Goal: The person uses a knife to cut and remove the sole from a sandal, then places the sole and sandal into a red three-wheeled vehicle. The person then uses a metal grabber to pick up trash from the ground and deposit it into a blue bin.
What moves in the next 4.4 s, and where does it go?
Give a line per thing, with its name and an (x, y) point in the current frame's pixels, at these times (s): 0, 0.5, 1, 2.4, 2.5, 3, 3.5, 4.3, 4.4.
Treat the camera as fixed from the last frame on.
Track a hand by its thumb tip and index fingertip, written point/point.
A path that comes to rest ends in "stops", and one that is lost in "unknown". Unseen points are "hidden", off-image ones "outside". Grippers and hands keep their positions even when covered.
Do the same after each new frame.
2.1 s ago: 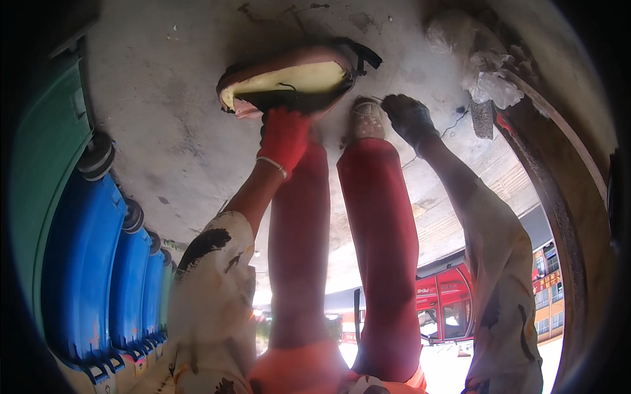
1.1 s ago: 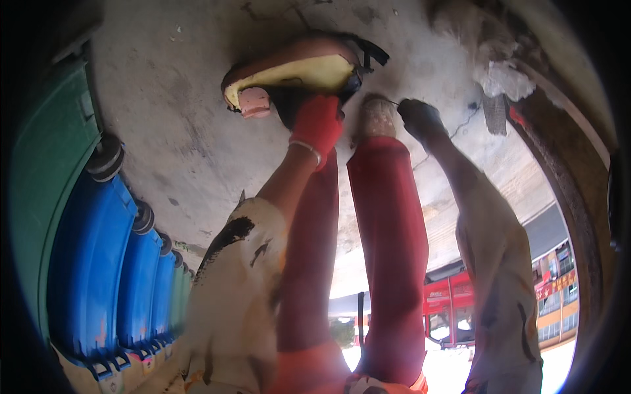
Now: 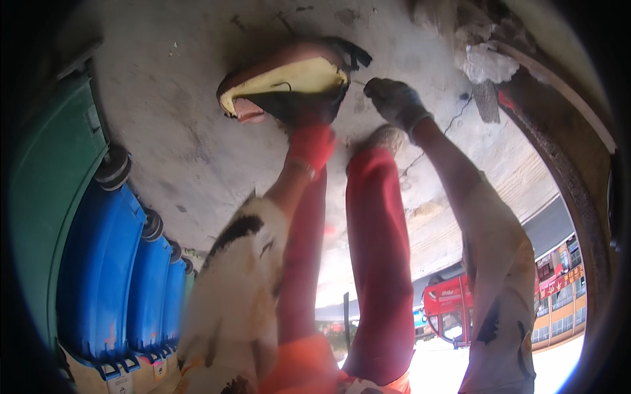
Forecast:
pink and black cushion cover: (292, 94) (279, 96) (277, 95) (278, 93) (274, 95) (296, 97) (300, 97) (285, 85) (292, 90)
yellow foam cushion: (288, 78) (278, 77) (282, 75) (281, 77) (276, 78) (294, 78) (294, 78) (289, 107) (297, 111)
small metal knife: (360, 84) (375, 77) (336, 87) (343, 114) (353, 120) (394, 70) (397, 71) (403, 72) (403, 72)
left hand: (328, 130)/(322, 123) (345, 103)/(328, 87) (328, 106)/(328, 101) (311, 122)/(310, 117) (318, 123)/(316, 117) (277, 73)/(253, 51) (290, 60)/(288, 42) (285, 65)/(283, 65) (298, 67)/(292, 68)
right hand: (368, 91)/(365, 88) (383, 90)/(382, 87) (349, 95)/(347, 93) (355, 123)/(353, 122) (367, 130)/(364, 128) (397, 80)/(397, 76) (387, 78)/(394, 60) (304, 89)/(324, 88) (305, 87)/(326, 95)

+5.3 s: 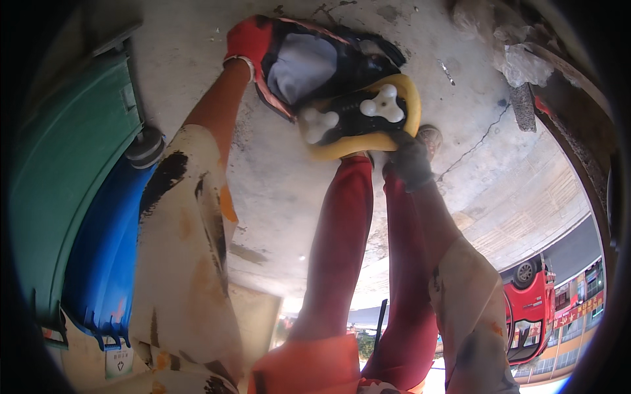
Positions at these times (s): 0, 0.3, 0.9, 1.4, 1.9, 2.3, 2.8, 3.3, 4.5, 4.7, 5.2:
pink and black cushion cover: (320, 65) (294, 30) (312, 13) (312, 13) (312, 13) (312, 13) (312, 13) (312, 13) (381, 51) (379, 43) (397, 45)
yellow foam cushion: (359, 120) (379, 113) (413, 82) (401, 72) (375, 95) (381, 100) (390, 108) (417, 101) (321, 33) (316, 33) (325, 42)
black massager mechanism with white knobs: (353, 114) (385, 108) (396, 88) (379, 57) (349, 52) (327, 46) (252, 46) (284, 25) hidden hidden hidden
left hand: (274, 20)/(268, 18) (206, 2)/(197, 0) (411, 121)/(395, 60) (402, 67)/(390, 27) (383, 36)/(360, 16) (343, 26)/(312, 12) (229, 20)/(223, 20) (296, 7)/(260, 2) (325, 49)/(323, 36) (315, 49)/(317, 38) (309, 51)/(311, 36)
right hand: (387, 149)/(388, 132) (409, 145)/(409, 130) (405, 128)/(408, 110) (395, 99)/(398, 80) (403, 126)/(403, 114) (401, 134)/(407, 119) (433, 137)/(432, 130) (453, 131)/(450, 128) (404, 83)/(395, 83) (364, 75)/(365, 73) (383, 85)/(381, 85)

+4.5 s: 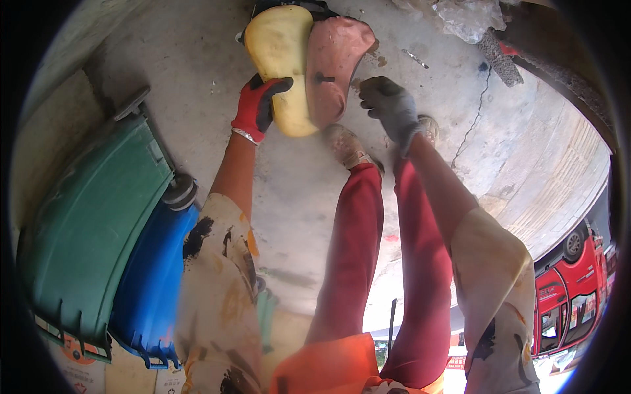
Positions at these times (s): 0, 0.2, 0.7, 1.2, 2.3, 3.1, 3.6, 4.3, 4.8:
pink and black cushion cover: (335, 64) (334, 58) (352, 53) (344, 51) (331, 65) (329, 24) stops
yellow foam cushion: (284, 67) (280, 68) (293, 72) (290, 52) stops
small metal knife: (415, 59) (415, 59) (415, 59) (415, 59) (408, 58) (355, 142) (356, 103) (355, 56) (346, 48)
left hand: (289, 80)/(287, 69) (281, 83)/(283, 72) (280, 85)/(281, 71) (339, 93)/(320, 84) (307, 92)/(305, 85) (358, 117)/(362, 116) (352, 126)/(352, 129) (309, 90)/(302, 89) (342, 58)/(332, 61)
right hand: (367, 84)/(363, 88) (330, 90)/(335, 87) (354, 93)/(354, 93) (339, 100)/(336, 98) (419, 65)/(423, 67) (378, 145)/(380, 133) (391, 131)/(395, 122) (378, 64)/(387, 65) (372, 55)/(381, 60)

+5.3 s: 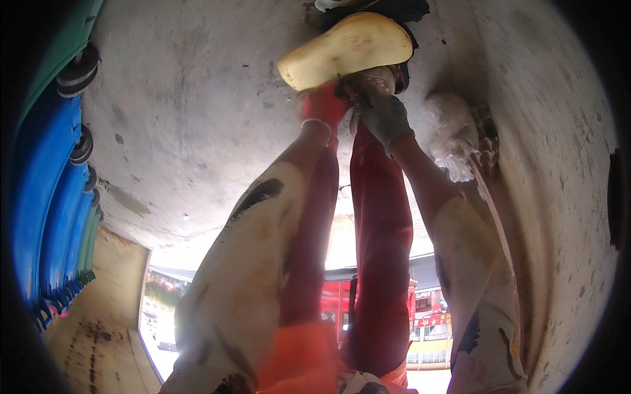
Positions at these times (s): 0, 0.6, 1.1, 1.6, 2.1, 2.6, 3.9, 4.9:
left hand: (348, 95)/(342, 88) (347, 97)/(342, 94) (343, 97)/(341, 94) (339, 93)/(335, 90) (338, 100)/(333, 97) (328, 99)/(326, 92) (348, 95)/(342, 95) (343, 92)/(335, 85)
right hand: (361, 96)/(363, 93) (358, 99)/(355, 92) (356, 101)/(352, 87) (368, 128)/(369, 118) (360, 117)/(363, 106) (358, 114)/(360, 101) (360, 96)/(361, 91) (353, 101)/(350, 105)

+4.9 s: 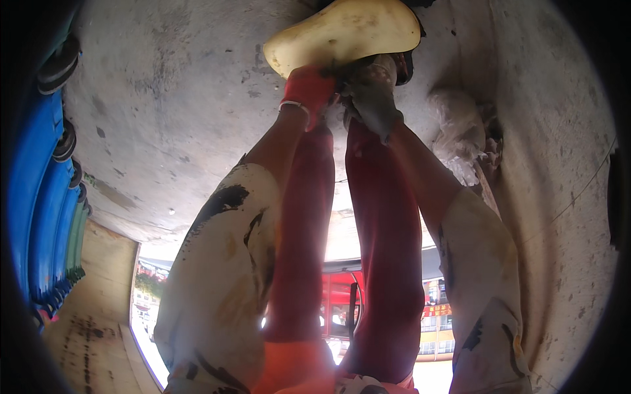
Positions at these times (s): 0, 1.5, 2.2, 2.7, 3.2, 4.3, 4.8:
left hand: (336, 81)/(327, 73) (327, 80)/(323, 72) (310, 89)/(325, 66) (317, 82)/(330, 64) (338, 69)/(334, 65) (339, 86)/(330, 73) (336, 84)/(330, 77)
right hand: (347, 91)/(343, 96) (337, 86)/(335, 83) (328, 121)/(334, 117) (358, 84)/(353, 74) (354, 80)/(355, 75) (352, 94)/(354, 89) (352, 94)/(351, 89)

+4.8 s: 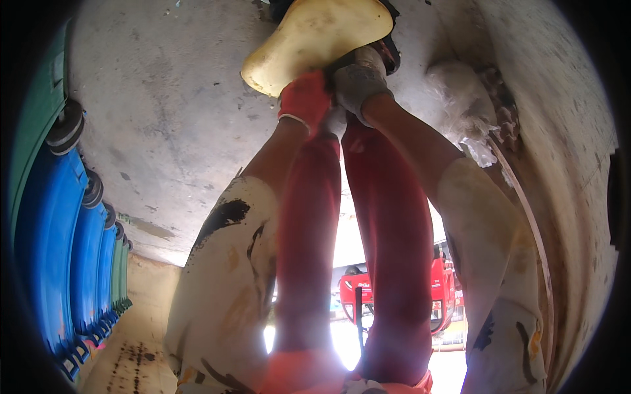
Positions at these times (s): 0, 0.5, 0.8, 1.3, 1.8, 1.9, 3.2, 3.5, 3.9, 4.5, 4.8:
left hand: (329, 88)/(322, 83) (329, 88)/(325, 82) (329, 90)/(322, 81) (326, 87)/(321, 77) (325, 94)/(314, 83) (332, 94)/(317, 84) (331, 94)/(325, 86) (325, 95)/(319, 87) (316, 99)/(316, 94) (289, 91)/(296, 95) (288, 96)/(296, 99)
right hand: (346, 95)/(346, 90) (343, 95)/(346, 89) (342, 91)/(343, 86) (342, 95)/(346, 90) (348, 85)/(344, 76) (347, 85)/(343, 81) (345, 95)/(348, 90) (348, 94)/(346, 79) (341, 95)/(346, 89) (334, 114)/(335, 112) (364, 117)/(359, 120)

